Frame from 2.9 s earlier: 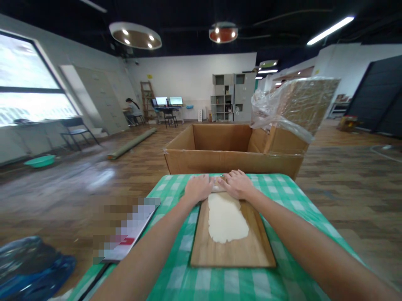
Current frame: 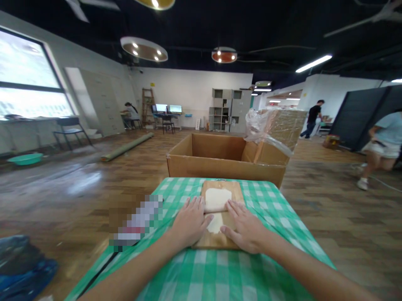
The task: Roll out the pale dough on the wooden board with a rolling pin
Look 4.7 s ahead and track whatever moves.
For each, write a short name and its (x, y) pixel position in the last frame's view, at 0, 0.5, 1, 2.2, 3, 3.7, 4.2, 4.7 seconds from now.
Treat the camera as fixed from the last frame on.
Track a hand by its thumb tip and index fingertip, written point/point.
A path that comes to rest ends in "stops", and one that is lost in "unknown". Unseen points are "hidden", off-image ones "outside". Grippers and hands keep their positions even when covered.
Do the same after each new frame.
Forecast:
wooden rolling pin: (217, 210) (215, 189) (215, 187) (213, 198) (211, 193) (213, 209) (213, 188) (213, 191)
left hand: (211, 214)/(206, 201) (212, 179)/(202, 172) (212, 178)/(204, 174) (208, 195)/(202, 187) (210, 187)/(202, 182) (210, 219)/(206, 201) (211, 179)/(208, 175) unknown
right hand: (221, 227)/(225, 204) (217, 185)/(214, 180) (217, 182)/(212, 178) (215, 197)/(217, 190) (213, 189)/(219, 181) (219, 223)/(225, 203) (217, 183)/(215, 178) (215, 185)/(217, 180)

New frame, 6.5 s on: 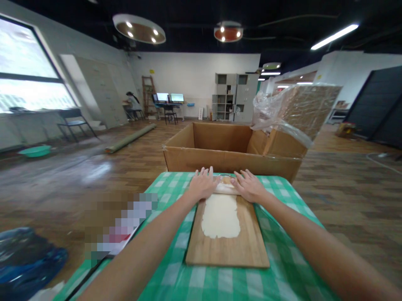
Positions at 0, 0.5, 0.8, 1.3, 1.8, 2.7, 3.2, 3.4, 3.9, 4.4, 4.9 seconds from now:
wooden rolling pin: (225, 191) (225, 212) (224, 215) (224, 197) (223, 186) (224, 183) (222, 198) (221, 209) (224, 190) (224, 182) (224, 181)
left hand: (220, 180)/(216, 173) (220, 218)/(210, 195) (220, 227)/(209, 200) (220, 192)/(213, 181) (218, 175)/(217, 169) (217, 171)/(217, 168) unknown

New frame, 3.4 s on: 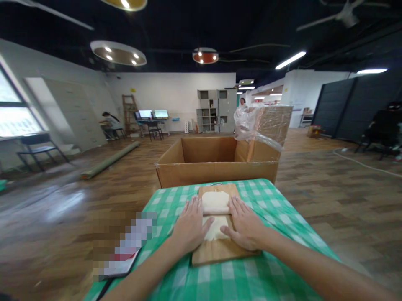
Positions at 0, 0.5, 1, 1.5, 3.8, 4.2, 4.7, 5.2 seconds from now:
wooden rolling pin: (217, 212) (218, 197) (217, 190) (217, 190) (216, 196) (219, 206) (224, 218) (227, 222)
left hand: (211, 216)/(203, 200) (212, 192)/(210, 186) (210, 185)/(210, 181) (208, 187)/(210, 183) unknown
right hand: (220, 225)/(228, 200) (220, 189)/(226, 183) (220, 181)/(216, 178) (217, 177)/(218, 180) (219, 187)/(220, 182) (227, 208)/(228, 196) (240, 238)/(236, 209) (247, 252)/(240, 217)

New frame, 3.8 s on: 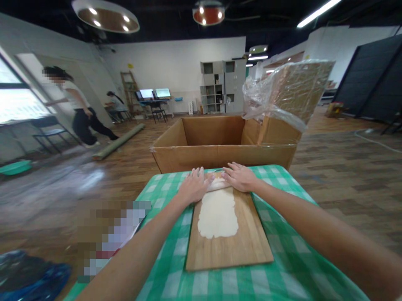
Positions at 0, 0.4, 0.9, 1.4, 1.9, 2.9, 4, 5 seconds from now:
wooden rolling pin: (218, 186) (222, 200) (227, 219) (230, 226) (223, 206) (219, 185) (215, 215) (246, 205)
pale dough sheet: (217, 211) (217, 211) (217, 211) (217, 211) (217, 211) (217, 211) (214, 214) (224, 217)
right hand: (222, 175)/(223, 169) (232, 204)/(232, 187) (248, 250)/(243, 207) (257, 271)/(249, 218) (232, 215)/(233, 189) (226, 180)/(230, 169) (233, 226)/(232, 215) (266, 219)/(266, 226)

